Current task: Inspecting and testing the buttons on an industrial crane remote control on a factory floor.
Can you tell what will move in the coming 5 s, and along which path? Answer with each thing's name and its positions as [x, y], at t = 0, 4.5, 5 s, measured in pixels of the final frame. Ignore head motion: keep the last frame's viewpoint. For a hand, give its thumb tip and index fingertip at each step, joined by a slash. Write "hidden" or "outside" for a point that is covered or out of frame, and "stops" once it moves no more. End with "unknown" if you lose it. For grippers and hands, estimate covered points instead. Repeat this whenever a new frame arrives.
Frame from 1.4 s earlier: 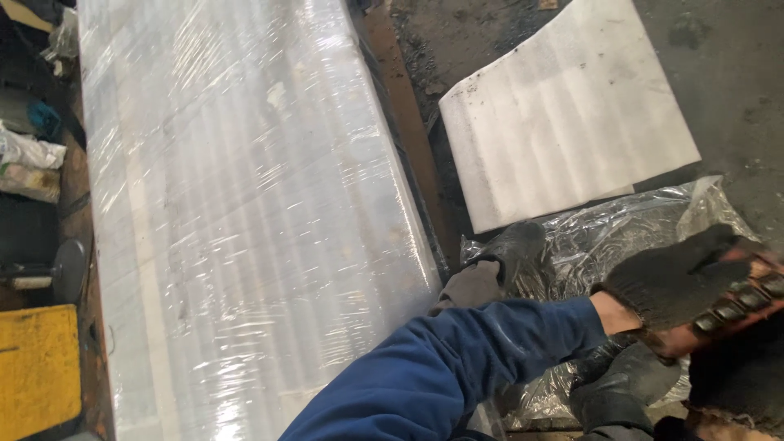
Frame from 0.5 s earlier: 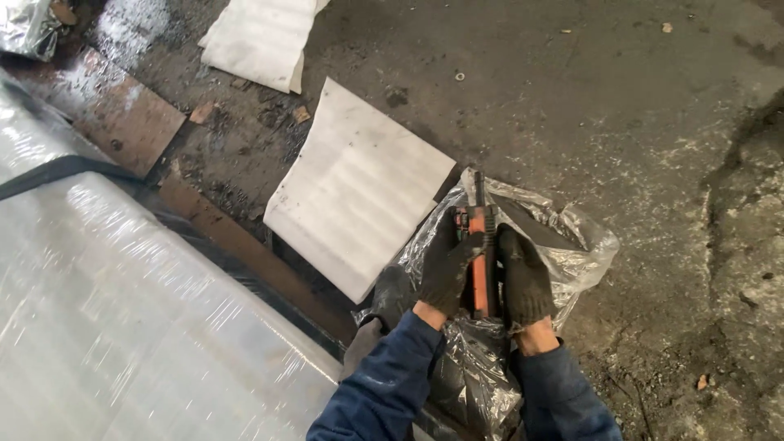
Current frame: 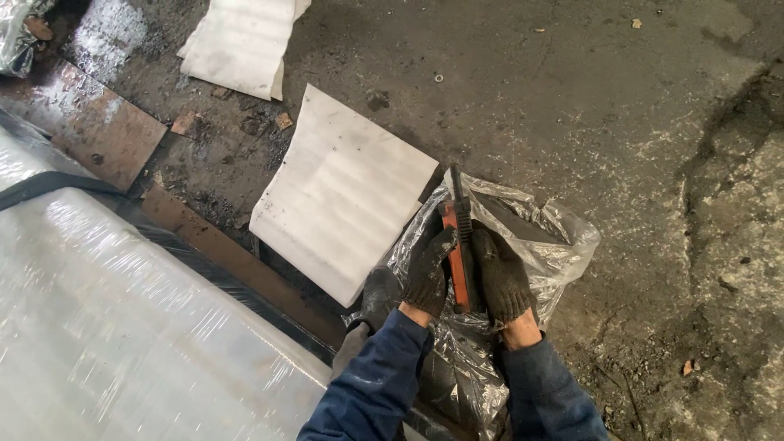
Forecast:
orange and black crane remote control: [461, 255] [476, 238] [489, 242]
left hand: [449, 239]/[453, 216] [484, 229]/[465, 201] [484, 227]/[475, 201]

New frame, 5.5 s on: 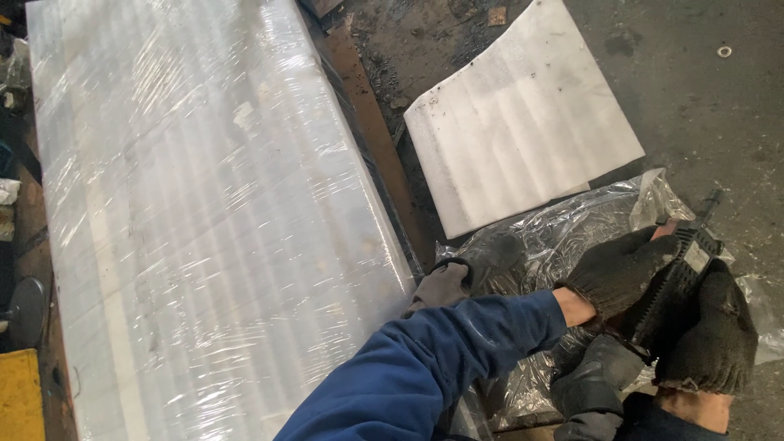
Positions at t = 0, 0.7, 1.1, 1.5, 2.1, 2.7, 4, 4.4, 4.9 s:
orange and black crane remote control: [669, 288] [614, 290] [616, 287] [612, 287] [613, 292] [612, 293] [598, 288] [602, 293] [605, 287]
left hand: [655, 259]/[672, 227] [623, 248]/[621, 237] [634, 263]/[619, 231] [639, 283]/[596, 226] [624, 266]/[625, 239] [610, 257]/[610, 236] [619, 271]/[623, 247] [628, 272]/[637, 246] [608, 256]/[613, 239]
right hand: [720, 289]/[748, 276] [665, 284]/[651, 270] [675, 282]/[662, 267] [687, 287]/[670, 268] [650, 282]/[636, 273] [659, 283]/[639, 278] [669, 284]/[660, 272] [641, 288]/[633, 273] [664, 286]/[645, 274]

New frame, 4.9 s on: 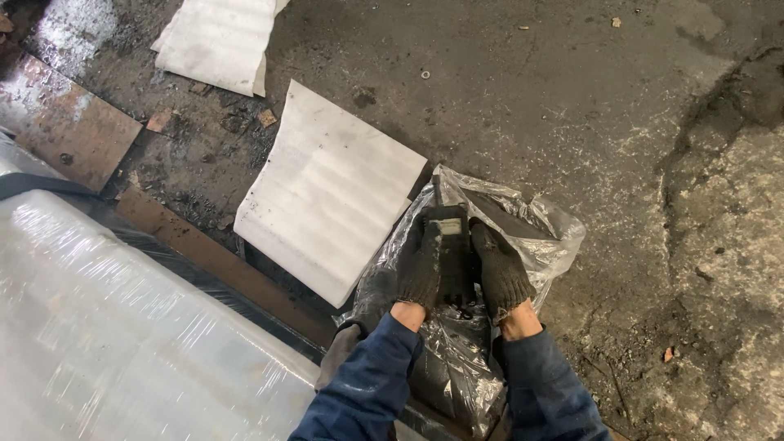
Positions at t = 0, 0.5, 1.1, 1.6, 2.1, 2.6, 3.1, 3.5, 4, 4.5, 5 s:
orange and black crane remote control: [451, 255] [452, 254] [456, 258] [464, 259] [458, 255] [462, 242] [472, 237] [468, 238] [469, 237] [462, 237] [471, 235]
left hand: [436, 232]/[434, 214] [460, 242]/[408, 215] [446, 239]/[448, 222] [446, 237]/[447, 222] [454, 235]/[441, 217] [480, 239]/[435, 201] [463, 229]/[453, 208] [462, 230]/[450, 211] [464, 225]/[446, 207] [476, 233]/[424, 203] [470, 228]/[446, 201]
right hand: [479, 231]/[470, 226] [477, 230]/[469, 220] [480, 230]/[472, 219] [479, 229]/[470, 226] [484, 228]/[479, 218] [499, 219]/[491, 208] [491, 221]/[482, 210] [495, 222]/[489, 211] [490, 225]/[482, 218] [480, 239]/[480, 209] [485, 238]/[476, 213]

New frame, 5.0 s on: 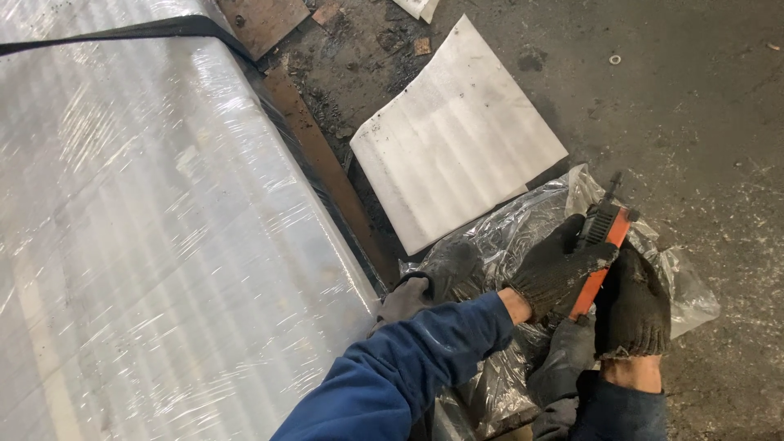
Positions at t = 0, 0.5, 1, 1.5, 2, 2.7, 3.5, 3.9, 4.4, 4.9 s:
left hand: [609, 254]/[580, 216] [611, 253]/[597, 223] [612, 252]/[594, 230] [608, 253]/[596, 220] [597, 240]/[586, 222] [599, 242]/[591, 222] [614, 252]/[567, 209] [609, 247]/[562, 211] stops
right hand: [611, 272]/[614, 243] [637, 253]/[625, 242] [646, 254]/[634, 244] [614, 272]/[627, 246] [615, 258]/[624, 230] [620, 259]/[631, 243] [637, 256]/[634, 237] [631, 257]/[635, 236] [628, 258]/[635, 236] [621, 260]/[633, 236]

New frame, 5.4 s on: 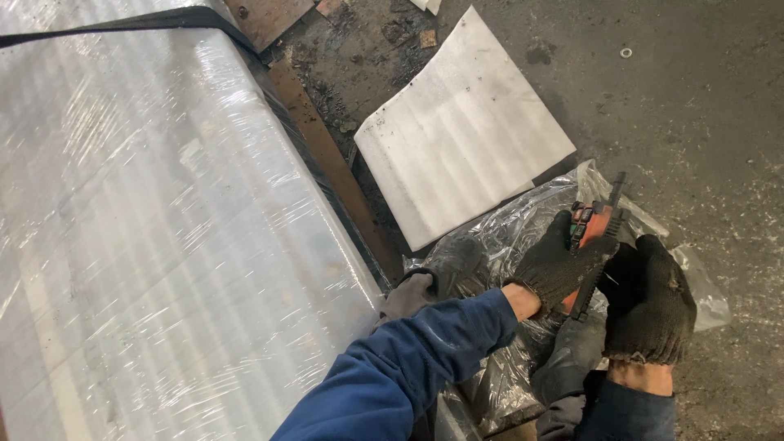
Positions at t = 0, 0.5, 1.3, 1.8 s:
left hand: [608, 247]/[567, 213] [608, 244]/[580, 217] [612, 246]/[584, 219] [611, 248]/[584, 223]
right hand: [623, 263]/[640, 239] [631, 259]/[638, 237] [646, 261]/[643, 240] [643, 258]/[641, 240]

